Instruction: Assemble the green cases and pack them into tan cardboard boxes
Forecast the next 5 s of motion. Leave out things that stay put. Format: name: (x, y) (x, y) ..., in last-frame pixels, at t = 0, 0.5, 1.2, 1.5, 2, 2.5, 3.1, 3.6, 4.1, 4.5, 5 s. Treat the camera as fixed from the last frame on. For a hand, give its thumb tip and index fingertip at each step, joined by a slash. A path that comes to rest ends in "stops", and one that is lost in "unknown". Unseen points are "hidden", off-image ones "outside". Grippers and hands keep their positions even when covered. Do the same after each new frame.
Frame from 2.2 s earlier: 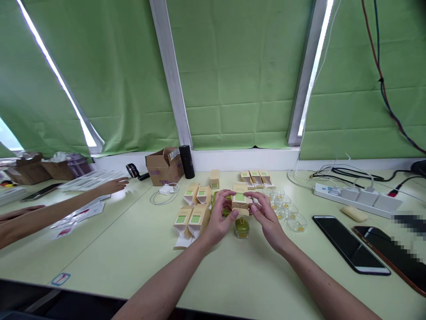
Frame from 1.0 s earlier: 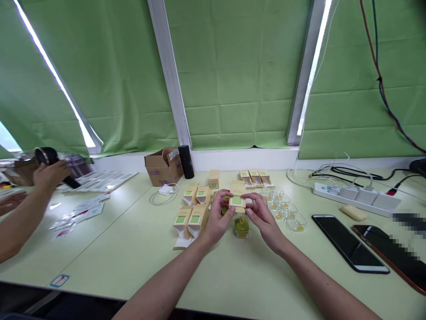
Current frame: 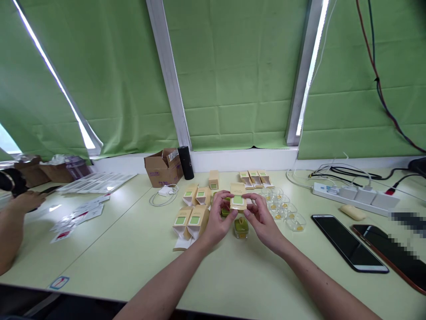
tan cardboard box with green label: (238, 202) (238, 202) (239, 202) (241, 200) (239, 195) (229, 192) (227, 198) (234, 211) (237, 222) stops
clear case with green lid and loop: (241, 228) (241, 228) (241, 228) (241, 228) (241, 228) (241, 228) (240, 228) (249, 228) (252, 225) stops
left hand: (238, 209)/(233, 198) (237, 207)/(233, 199) (237, 207)/(234, 202) (232, 205)/(236, 198) (235, 208)/(235, 192) (232, 203)/(220, 188) (228, 202)/(219, 188) (230, 216)/(228, 200) (231, 231)/(232, 208) (234, 223)/(235, 217) (234, 210)/(241, 208)
right hand: (245, 208)/(243, 199) (246, 207)/(243, 199) (247, 206)/(243, 200) (248, 204)/(245, 197) (247, 208)/(242, 195) (240, 226)/(235, 206) (244, 227)/(239, 216) (253, 231)/(248, 219) (256, 230)/(250, 214) stops

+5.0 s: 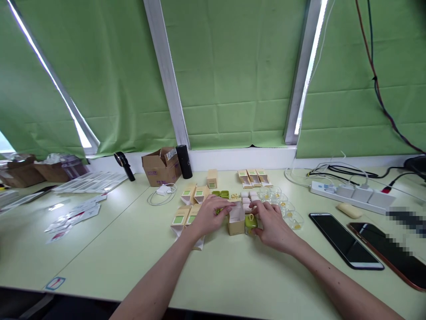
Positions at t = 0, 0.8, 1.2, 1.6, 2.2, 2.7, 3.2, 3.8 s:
tan cardboard box with green label: (236, 222) (241, 227) (241, 228) stops
clear case with green lid and loop: (251, 224) (256, 201) (249, 205) (253, 202) (254, 205) (251, 207) (246, 212) (243, 218)
left hand: (232, 209)/(239, 207) (236, 213)/(239, 202) (232, 214)/(239, 201) (230, 216)/(239, 201) (226, 221)/(238, 201) (227, 221)/(235, 197) stops
right hand: (257, 229)/(250, 212) (261, 202)/(268, 190) (255, 208)/(262, 196) (258, 203)/(266, 192) (259, 203)/(264, 195) (254, 208)/(259, 201) (249, 217)/(249, 203) (247, 224)/(244, 215)

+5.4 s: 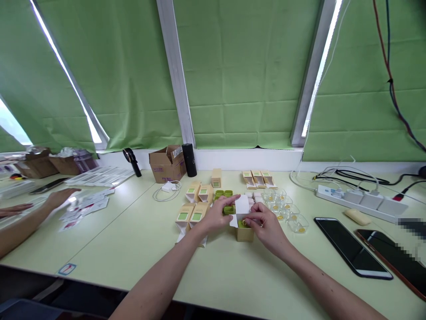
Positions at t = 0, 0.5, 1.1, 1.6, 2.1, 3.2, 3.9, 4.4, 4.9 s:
left hand: (230, 219)/(240, 196) (230, 219)/(240, 196) (230, 217)/(240, 196) (230, 218)/(240, 196) (235, 217)/(242, 197) (240, 219)/(241, 197) stops
right hand: (246, 218)/(242, 224) (256, 216)/(254, 209) (258, 218)/(258, 210) (257, 217)/(258, 210) (257, 215)/(259, 210) (257, 218)/(258, 210) (254, 219)/(256, 211) (249, 216)/(254, 212) (248, 218)/(252, 213)

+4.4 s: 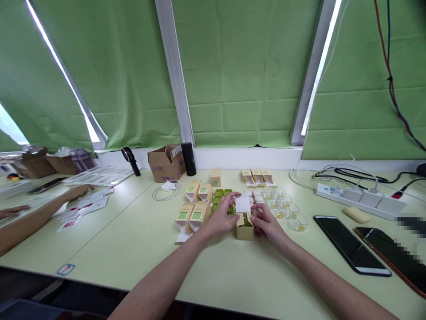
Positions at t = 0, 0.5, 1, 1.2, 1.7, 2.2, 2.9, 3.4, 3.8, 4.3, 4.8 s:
left hand: (239, 218)/(241, 196) (239, 218)/(241, 197) (239, 218)/(238, 199) (238, 217)/(235, 199) (239, 216)/(238, 204) (237, 216)/(239, 208) (231, 215)/(239, 208) (239, 222)/(239, 221) (238, 223)/(238, 223) (238, 224)/(237, 225) (239, 225)/(236, 229)
right hand: (249, 215)/(253, 211) (248, 216)/(252, 212) (247, 217)/(251, 212) (248, 217)/(251, 212) (247, 217)/(251, 212) (254, 212)/(254, 210) (254, 219)/(255, 218) (255, 222)/(256, 221) (256, 224)/(255, 222) stops

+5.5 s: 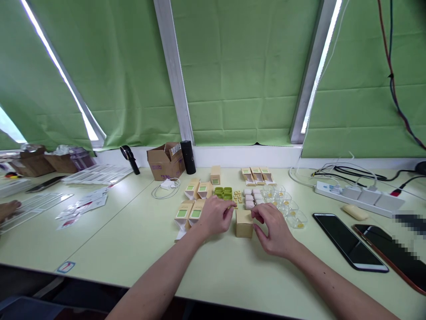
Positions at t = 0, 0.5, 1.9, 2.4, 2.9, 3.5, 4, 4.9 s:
tan cardboard box with green label: (244, 224) (243, 223) (247, 222) (247, 221) (235, 176) (228, 179) hidden hidden
left hand: (231, 210)/(237, 210) (229, 217)/(230, 222) (235, 211)/(237, 213) (247, 229)/(254, 209) (232, 179)/(238, 171) (227, 180)/(231, 173) (235, 189)/(233, 181) (238, 181)/(230, 169)
right hand: (258, 228)/(255, 222) (259, 218)/(257, 213) (264, 213)/(262, 208) (267, 214)/(265, 207) (258, 224)/(254, 217) (254, 243)/(246, 238) stops

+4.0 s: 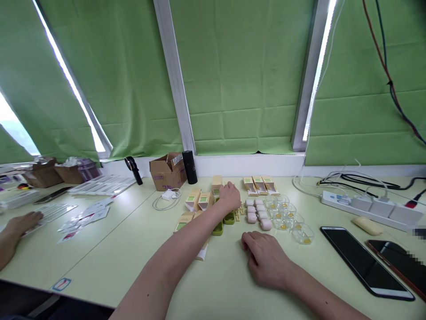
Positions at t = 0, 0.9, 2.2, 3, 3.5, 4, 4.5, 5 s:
green square case lid: (218, 229) (218, 229) (218, 229) (235, 225) (248, 222) stops
left hand: (237, 200)/(235, 191) (240, 191)/(232, 178) (224, 163)/(225, 161) (221, 234)/(225, 236) (241, 232)/(248, 222) (239, 228)/(241, 217) (238, 219)/(238, 220) (238, 223)/(239, 228)
right hand: (257, 261)/(247, 253) (258, 261)/(248, 253) (257, 261)/(247, 253) (249, 246)/(243, 235) (252, 230)/(249, 215) (252, 228)/(253, 217) (250, 231)/(245, 213) (249, 229)/(246, 218)

